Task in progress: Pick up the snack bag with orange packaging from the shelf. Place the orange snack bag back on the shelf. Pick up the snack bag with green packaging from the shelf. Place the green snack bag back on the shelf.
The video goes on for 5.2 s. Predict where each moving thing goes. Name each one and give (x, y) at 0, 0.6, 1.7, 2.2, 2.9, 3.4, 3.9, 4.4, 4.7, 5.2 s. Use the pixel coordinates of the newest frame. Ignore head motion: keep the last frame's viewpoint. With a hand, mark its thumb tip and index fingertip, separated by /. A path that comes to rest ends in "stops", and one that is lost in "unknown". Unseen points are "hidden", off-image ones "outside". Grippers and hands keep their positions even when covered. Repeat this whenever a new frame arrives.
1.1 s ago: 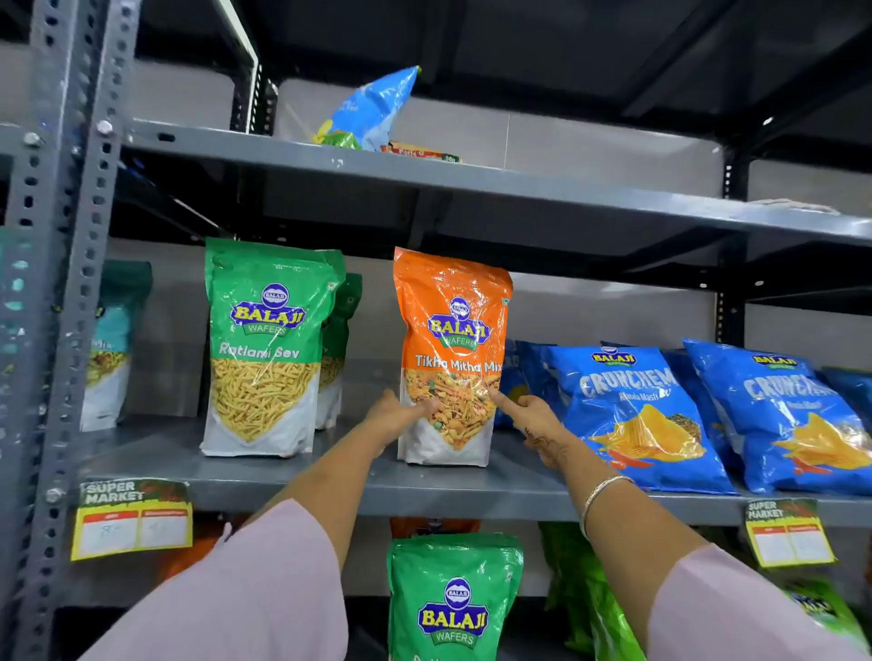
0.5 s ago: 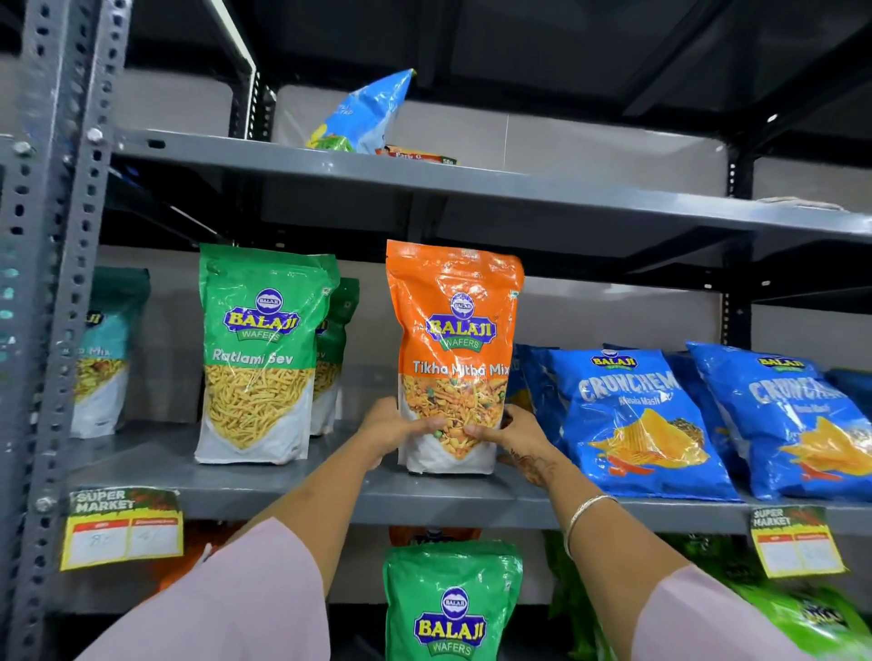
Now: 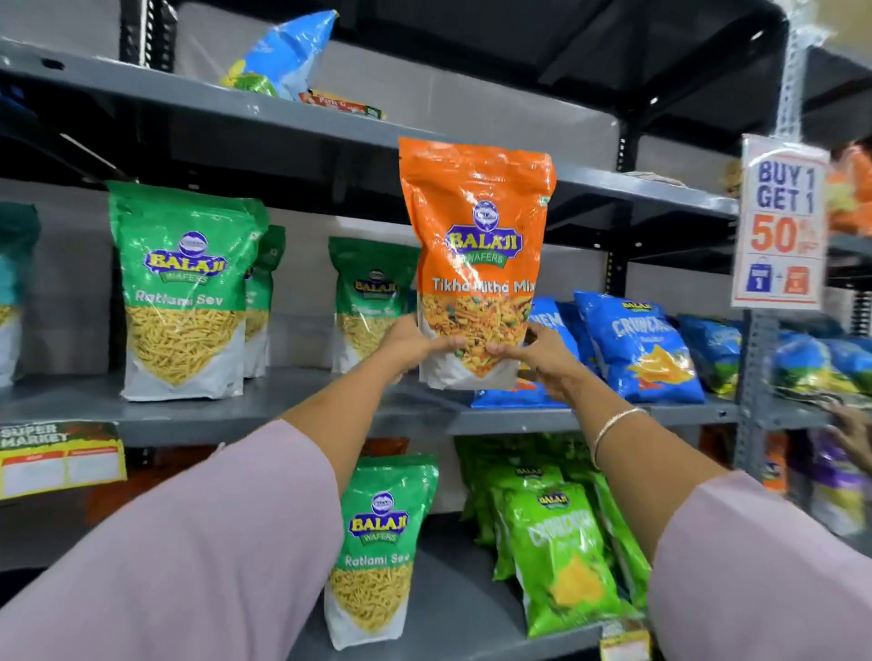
orange Balaji Tikha Mitha Mix bag: (476, 266) (571, 423) (468, 519) stops
green Balaji Ratlami Sev bag: (377, 548) (377, 548) (377, 548) (377, 548) (371, 528) (349, 540) (351, 503) (389, 325) (394, 261) (384, 305)
left hand: (467, 342)/(446, 326) (553, 517)/(515, 477) (467, 591)/(445, 568) (437, 608)/(413, 613) (359, 602)/(342, 582) (331, 613)/(313, 592) (326, 593)/(314, 567) (369, 410)/(335, 412) (376, 327)/(331, 323) (370, 351)/(349, 348)
right hand: (483, 348)/(498, 331) (576, 532)/(578, 478) (484, 596)/(494, 559) (493, 611)/(494, 603) (375, 607)/(384, 571) (346, 621)/(372, 572) (345, 605)/(377, 542) (392, 417)/(406, 382) (392, 337)/(404, 315) (380, 357)/(392, 342)

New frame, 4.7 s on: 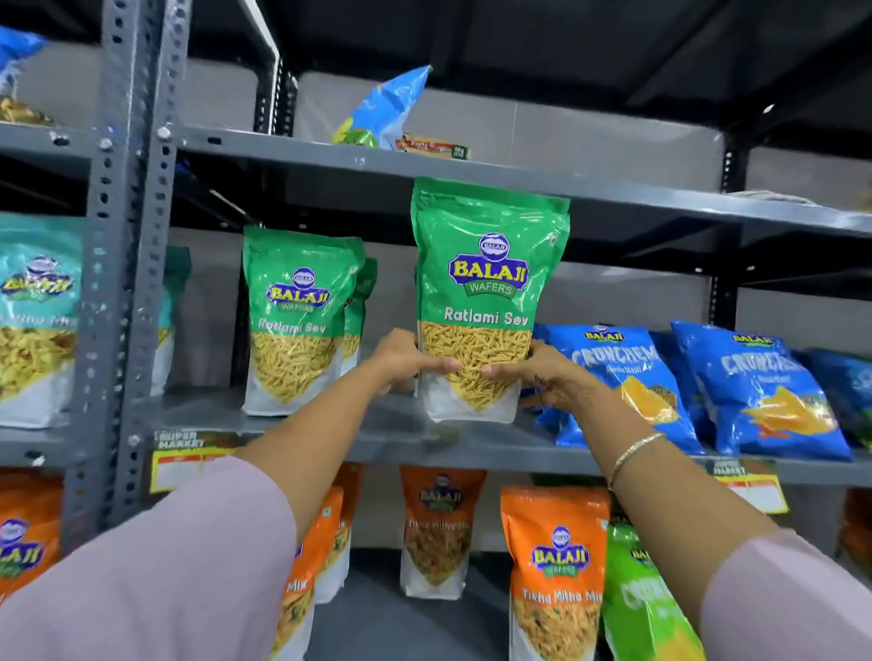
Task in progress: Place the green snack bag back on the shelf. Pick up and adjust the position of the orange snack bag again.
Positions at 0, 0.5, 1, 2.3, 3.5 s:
orange Balaji Tikha Mitha Mix bag: (556, 579) (556, 579) (556, 579) (550, 574) (448, 574)
green Balaji Ratlami Sev bag: (482, 300) (469, 340) (469, 340) (462, 374) (462, 374)
left hand: (464, 364)/(421, 358) (454, 385)/(434, 380) (454, 373)/(412, 359) (552, 632)/(532, 600) (436, 620)/(404, 583)
right hand: (479, 374)/(491, 352) (465, 391)/(476, 376) (481, 389)/(504, 373) (576, 645)/(586, 616) (456, 626)/(481, 602)

